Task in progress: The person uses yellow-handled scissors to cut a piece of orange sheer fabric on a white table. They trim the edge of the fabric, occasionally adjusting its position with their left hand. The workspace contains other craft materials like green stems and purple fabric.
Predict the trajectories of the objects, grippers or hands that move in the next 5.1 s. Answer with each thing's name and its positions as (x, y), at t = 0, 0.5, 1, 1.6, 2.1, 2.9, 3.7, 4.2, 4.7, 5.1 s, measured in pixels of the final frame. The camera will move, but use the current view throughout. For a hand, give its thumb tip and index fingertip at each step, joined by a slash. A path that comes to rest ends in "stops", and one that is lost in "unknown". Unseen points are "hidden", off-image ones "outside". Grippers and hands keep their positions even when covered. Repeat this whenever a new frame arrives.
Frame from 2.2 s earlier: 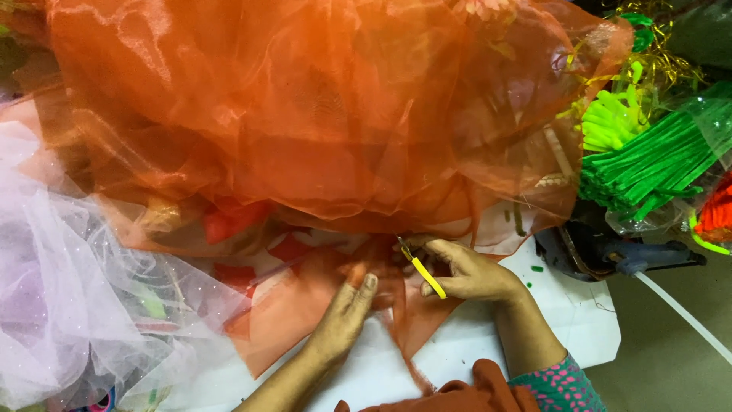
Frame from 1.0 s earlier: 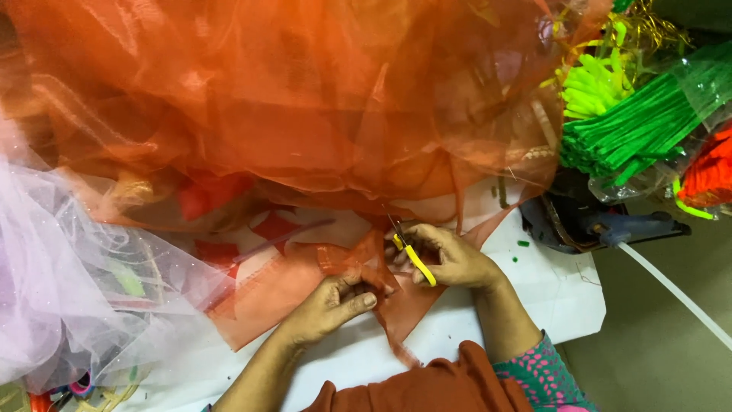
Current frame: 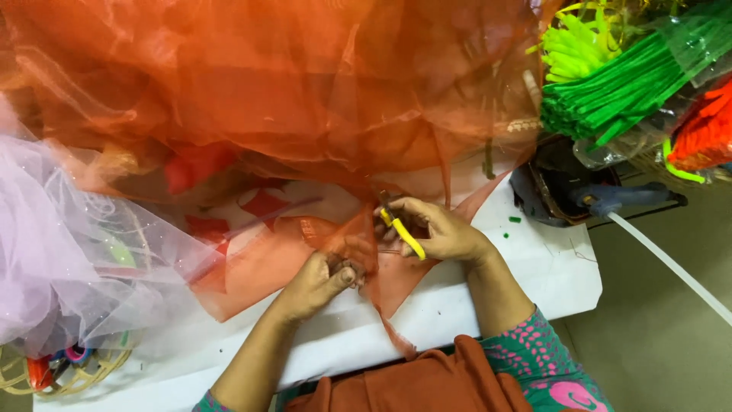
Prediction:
yellow-handled scissors: (398, 225) (406, 253) (430, 270) (430, 279) (438, 309) (438, 370) (422, 368) (428, 370) (434, 369) (437, 373)
orange sheer fabric: (303, 126) (308, 139) (323, 150) (325, 166) (327, 163) (333, 182) (331, 186) (335, 199) (335, 202) (337, 210)
left hand: (356, 270)/(376, 248) (342, 250)/(358, 256) (315, 265)/(283, 220) (338, 303)/(316, 286) (358, 317)/(351, 307) (372, 341)/(372, 343) (374, 343)/(373, 341) (380, 352)/(374, 344) (387, 356)/(373, 333) (392, 367)/(357, 316)
right hand: (398, 261)/(381, 210) (405, 294)/(384, 237) (415, 299)/(414, 241) (416, 306)/(414, 250) (437, 345)/(423, 301) (450, 396)/(436, 387) (430, 398)/(422, 380) (439, 398)/(422, 383) (447, 399)/(427, 383) (450, 405)/(431, 385)

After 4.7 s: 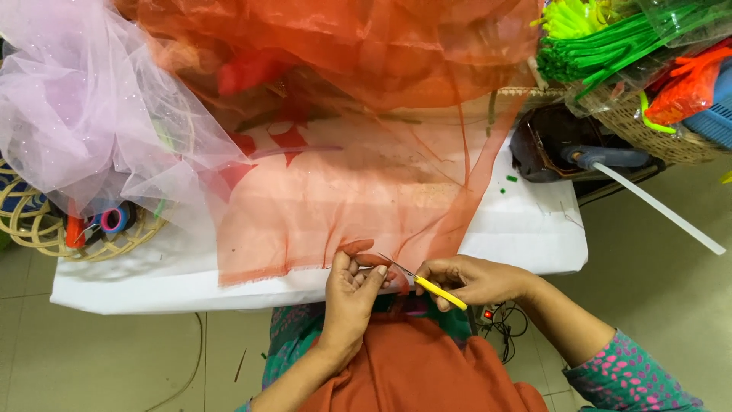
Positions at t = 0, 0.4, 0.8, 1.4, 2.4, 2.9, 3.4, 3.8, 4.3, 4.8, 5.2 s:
yellow-handled scissors: (424, 283) (427, 283) (426, 279) (427, 271) (422, 279) (421, 278) (418, 278) (418, 279) (418, 277) (409, 276) (399, 277)
left hand: (383, 266)/(372, 248) (387, 270)/(360, 224) (381, 282)/(369, 255) (308, 274)/(282, 263) (390, 316)/(388, 280) (378, 322)/(366, 271) (370, 323)/(364, 271) stops
right hand: (434, 306)/(416, 297) (436, 308)/(420, 297) (434, 304)/(426, 292) (436, 296)/(450, 277) (427, 303)/(435, 292) (426, 302)/(437, 289) (423, 303)/(434, 291) (425, 301)/(431, 292) (428, 294)/(429, 290) (418, 297)/(423, 289) (406, 302)/(419, 286)

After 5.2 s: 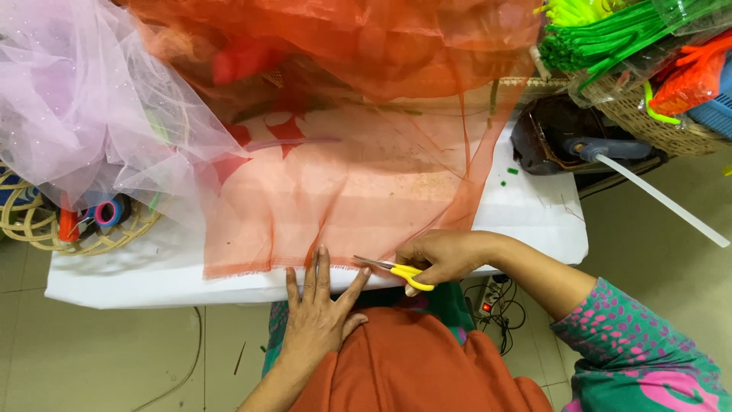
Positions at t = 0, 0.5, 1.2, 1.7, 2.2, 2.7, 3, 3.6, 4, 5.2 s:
yellow-handled scissors: (399, 270) (391, 269) (379, 269) (380, 269) (447, 243) (479, 232) (467, 242) (455, 255) (441, 248) (429, 245)
left hand: (366, 320)/(367, 269) (365, 318)/(367, 269) (364, 318)/(368, 269) (364, 319)/(367, 270) (398, 318)/(388, 262) (392, 291)/(386, 260) (400, 298)/(387, 258) (395, 298)/(392, 260) (388, 295)/(393, 262) (382, 302)/(390, 263)
right hand: (406, 295)/(419, 280) (401, 294)/(410, 280) (388, 294)/(392, 281) (388, 294)/(391, 281) (468, 268)/(458, 246) (497, 250)/(488, 232) (490, 257)/(476, 252) (470, 279)/(470, 263) (454, 268)/(451, 257) (441, 261)/(444, 255)

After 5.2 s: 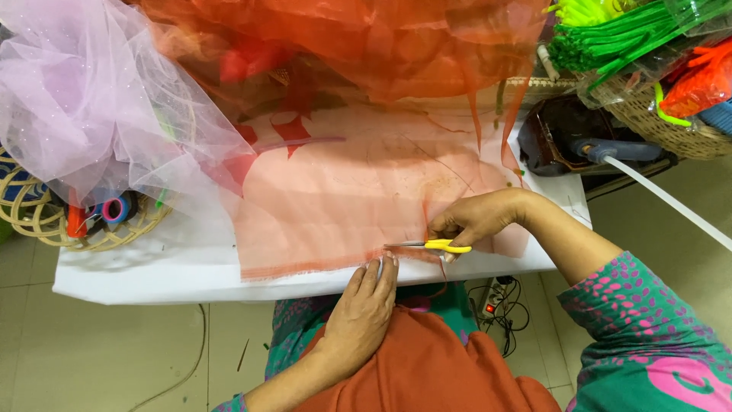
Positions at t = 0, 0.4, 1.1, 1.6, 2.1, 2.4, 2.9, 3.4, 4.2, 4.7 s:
yellow-handled scissors: (433, 245) (427, 246) (425, 247) (422, 248) (416, 247) (411, 249) (404, 248) (396, 251) (388, 252) (387, 252)
right hand: (446, 260)/(449, 255) (440, 266)/(436, 259) (437, 266)/(435, 260) (435, 269)/(434, 260) (431, 266)/(433, 256) (426, 269)/(422, 262) (420, 269)/(415, 262) (411, 268)/(404, 264) (405, 263)/(396, 264) (401, 270)/(397, 259)

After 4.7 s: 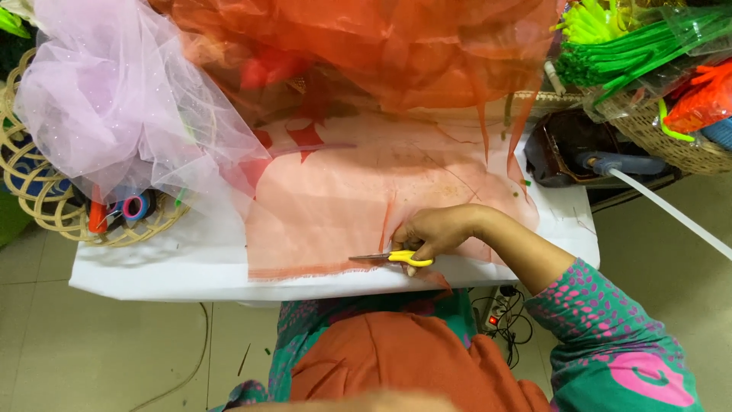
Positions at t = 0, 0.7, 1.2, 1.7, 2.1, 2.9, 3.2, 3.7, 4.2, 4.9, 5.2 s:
yellow-handled scissors: (396, 257) (398, 258) (397, 259) (389, 262) (385, 261) (370, 264) (367, 264) (367, 263) (356, 266) (345, 265) (336, 271)
right hand: (408, 275)/(405, 264) (413, 279)/(404, 268) (413, 277)/(404, 265) (402, 284)/(390, 268) (399, 283)/(389, 268) (382, 287)/(378, 273) (380, 286)/(376, 273) (380, 286)/(377, 268) (370, 286)/(371, 269) (364, 274)/(366, 269) (347, 298)/(354, 271)

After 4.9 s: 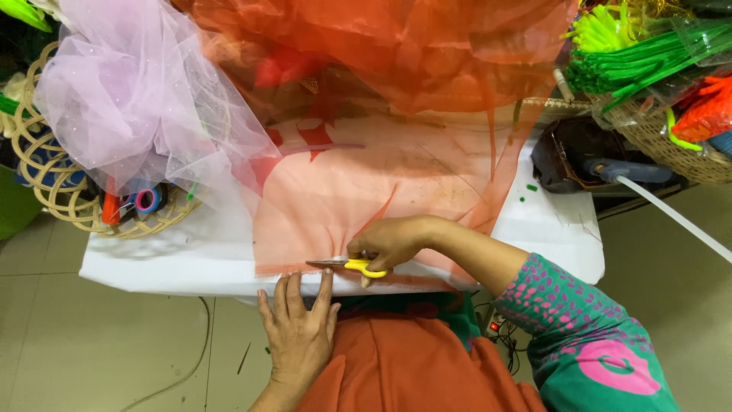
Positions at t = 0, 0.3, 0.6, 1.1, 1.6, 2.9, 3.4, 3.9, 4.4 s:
yellow-handled scissors: (351, 264) (342, 270) (340, 266) (338, 269) (326, 269) (304, 272) (296, 272) (286, 266) (467, 237)
thin orange fabric strip: hidden hidden hidden hidden hidden hidden hidden (329, 294) (315, 271)
left hand: (336, 301)/(326, 270) (335, 304)/(326, 274) (334, 302)/(326, 274) (327, 304)/(304, 277) (322, 305)/(304, 278) (318, 305)/(304, 279) (318, 307)/(308, 284) (317, 311)/(304, 285) (321, 284)/(294, 270)
right hand: (370, 273)/(372, 268) (353, 296)/(360, 271) (357, 279)/(359, 267) (351, 295)/(358, 269) (345, 282)/(341, 268) (319, 292)/(325, 273) (313, 290)/(319, 273) (299, 292)/(305, 269) (458, 252)/(452, 225)

